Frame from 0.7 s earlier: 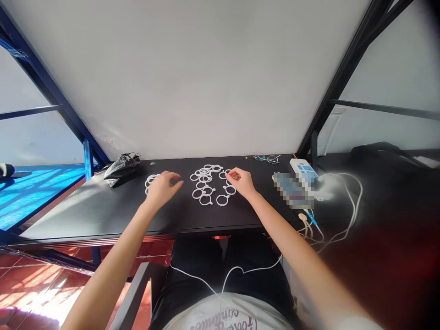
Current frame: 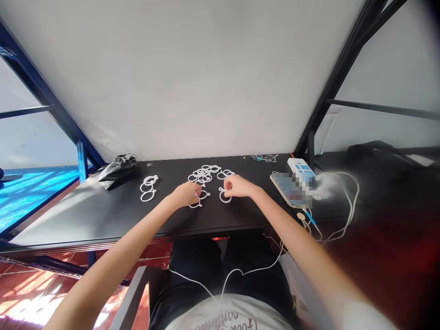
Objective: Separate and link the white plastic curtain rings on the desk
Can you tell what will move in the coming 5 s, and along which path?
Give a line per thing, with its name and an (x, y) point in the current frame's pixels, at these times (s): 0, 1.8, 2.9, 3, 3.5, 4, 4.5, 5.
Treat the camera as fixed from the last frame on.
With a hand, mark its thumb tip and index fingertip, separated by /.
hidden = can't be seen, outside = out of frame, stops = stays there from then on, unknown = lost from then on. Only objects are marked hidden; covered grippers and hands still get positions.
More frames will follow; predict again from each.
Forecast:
bunch of white curtain rings: (198, 192) (216, 180) (215, 180) (216, 180) (212, 181) (223, 184) (221, 182) (219, 183)
right hand: (229, 197)/(230, 194) (222, 177)/(221, 176) (223, 175)/(225, 175) (222, 176)/(224, 176) (221, 174)/(219, 173) (220, 179)/(215, 181) (216, 177)/(214, 172) (218, 173)/(215, 175)

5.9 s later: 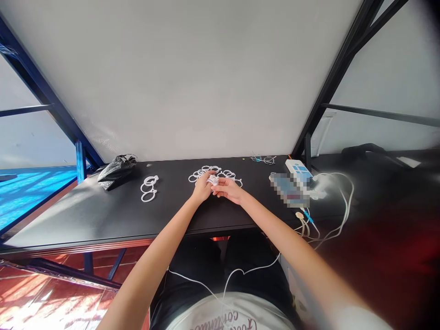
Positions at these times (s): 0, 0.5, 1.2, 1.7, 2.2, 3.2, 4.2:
bunch of white curtain rings: (213, 181) (215, 185) (213, 186) (216, 188) (216, 189) (217, 187) (167, 185)
left hand: (213, 183)/(217, 175) (214, 190)/(220, 188) (215, 191)/(216, 192) (216, 188)/(220, 192) (215, 190)/(218, 192) (215, 187)/(216, 193) (168, 189)/(161, 187)
right hand: (212, 188)/(212, 185) (209, 193)/(213, 192) (209, 193)/(212, 194) (216, 184)/(214, 193) (215, 184)/(214, 197) (218, 182)/(220, 196) (219, 184)/(219, 186)

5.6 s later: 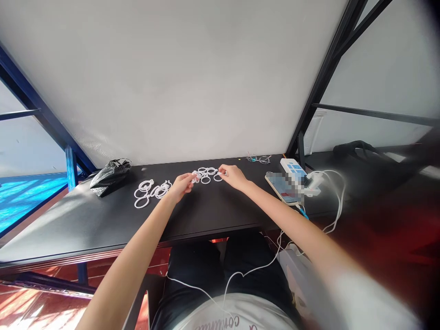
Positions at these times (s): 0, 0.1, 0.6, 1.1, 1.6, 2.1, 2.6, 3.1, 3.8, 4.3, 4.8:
bunch of white curtain rings: (195, 177) (193, 176) (185, 178) (189, 180) (197, 181) (201, 183) (201, 181) (197, 180) (200, 184) stops
left hand: (198, 176)/(197, 180) (193, 171)/(195, 174) (182, 170)/(194, 170) (191, 174)/(197, 174) (194, 172)/(203, 180) (203, 177)/(206, 182) (208, 181)/(207, 183) (207, 180)/(206, 182) (202, 178)/(202, 180) (203, 179)/(205, 180) (210, 184)/(211, 186)
right hand: (223, 175)/(220, 174) (220, 178)/(216, 177) (207, 179)/(202, 177) (205, 177)/(206, 174) (206, 180)/(206, 174) (206, 183)/(208, 179) (205, 184)/(208, 179) (208, 182)/(210, 177) (205, 184)/(207, 180) (207, 179)/(209, 178) (206, 179)/(209, 179)

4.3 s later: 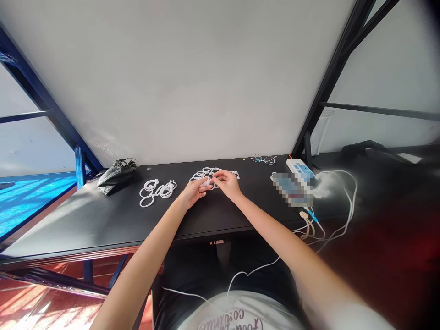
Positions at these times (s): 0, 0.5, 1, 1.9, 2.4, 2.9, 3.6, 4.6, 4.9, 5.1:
bunch of white curtain rings: (206, 184) (206, 184) (217, 185) (220, 188) (217, 184) (214, 188) (213, 187) (214, 190) (213, 194) (210, 193)
left hand: (208, 178)/(210, 179) (215, 183)/(216, 185) (227, 194)/(221, 198) (226, 195)/(222, 198) (227, 192)/(226, 194) (225, 193)/(225, 194) (219, 193)/(222, 194) (211, 193)/(213, 202) (211, 194)/(210, 203) (207, 195)/(207, 200)
right hand: (212, 178)/(214, 177) (211, 179)/(214, 178) (212, 175)/(207, 182) (211, 184)/(212, 187) (211, 185)/(211, 177) (210, 179)/(210, 182) (212, 178)/(213, 189) (215, 194)/(213, 197) (212, 200)/(213, 199) (213, 200)/(209, 195)

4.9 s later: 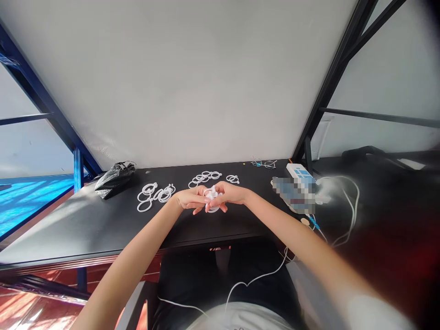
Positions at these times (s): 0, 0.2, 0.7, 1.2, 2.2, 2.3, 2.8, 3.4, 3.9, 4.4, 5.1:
bunch of white curtain rings: (212, 199) (209, 198) (206, 202) (212, 203) (215, 197) (214, 196) (217, 192) (216, 192) (186, 174) (157, 187) (157, 187)
left hand: (210, 199)/(209, 209) (206, 200)/(206, 205) (202, 207)/(203, 210) (208, 209)/(208, 212) (212, 198)/(214, 208) (211, 193)/(212, 203) (215, 184)/(218, 193) (212, 186)/(212, 194) (187, 173)/(185, 177) (161, 189)/(157, 191) (195, 184)/(200, 178)
right hand: (211, 205)/(212, 204) (213, 206)/(208, 200) (208, 199)/(208, 203) (216, 213)/(211, 208) (213, 175)/(215, 203) (212, 176)/(214, 199) (212, 175)/(218, 190) (213, 174)/(215, 190) (222, 176)/(217, 179) (221, 178)/(220, 181) (217, 180)/(215, 182)

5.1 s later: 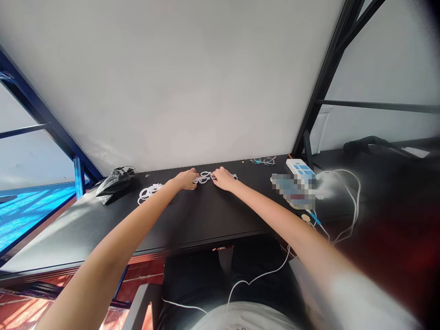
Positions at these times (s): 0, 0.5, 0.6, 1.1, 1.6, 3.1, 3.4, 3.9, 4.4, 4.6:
bunch of white curtain rings: (198, 179) (195, 185) (193, 185) (203, 181) (202, 184) (213, 186) (209, 189) (207, 188) (201, 186) (180, 176)
left hand: (194, 185)/(199, 179) (191, 188)/(191, 189) (191, 189)/(191, 189) (203, 176)/(203, 176) (196, 172)/(205, 174) (214, 189)/(206, 188) (210, 196)/(212, 192) (212, 188)/(204, 194) (198, 186)/(196, 190) (178, 178)/(175, 179)
right hand: (216, 180)/(214, 182) (219, 192)/(223, 193) (216, 190)/(220, 192) (213, 183)/(215, 181) (212, 186)/(213, 183) (209, 192)/(211, 190) (204, 201)/(206, 198) (201, 202)/(206, 198) (206, 191)/(206, 185) (209, 184)/(209, 183)

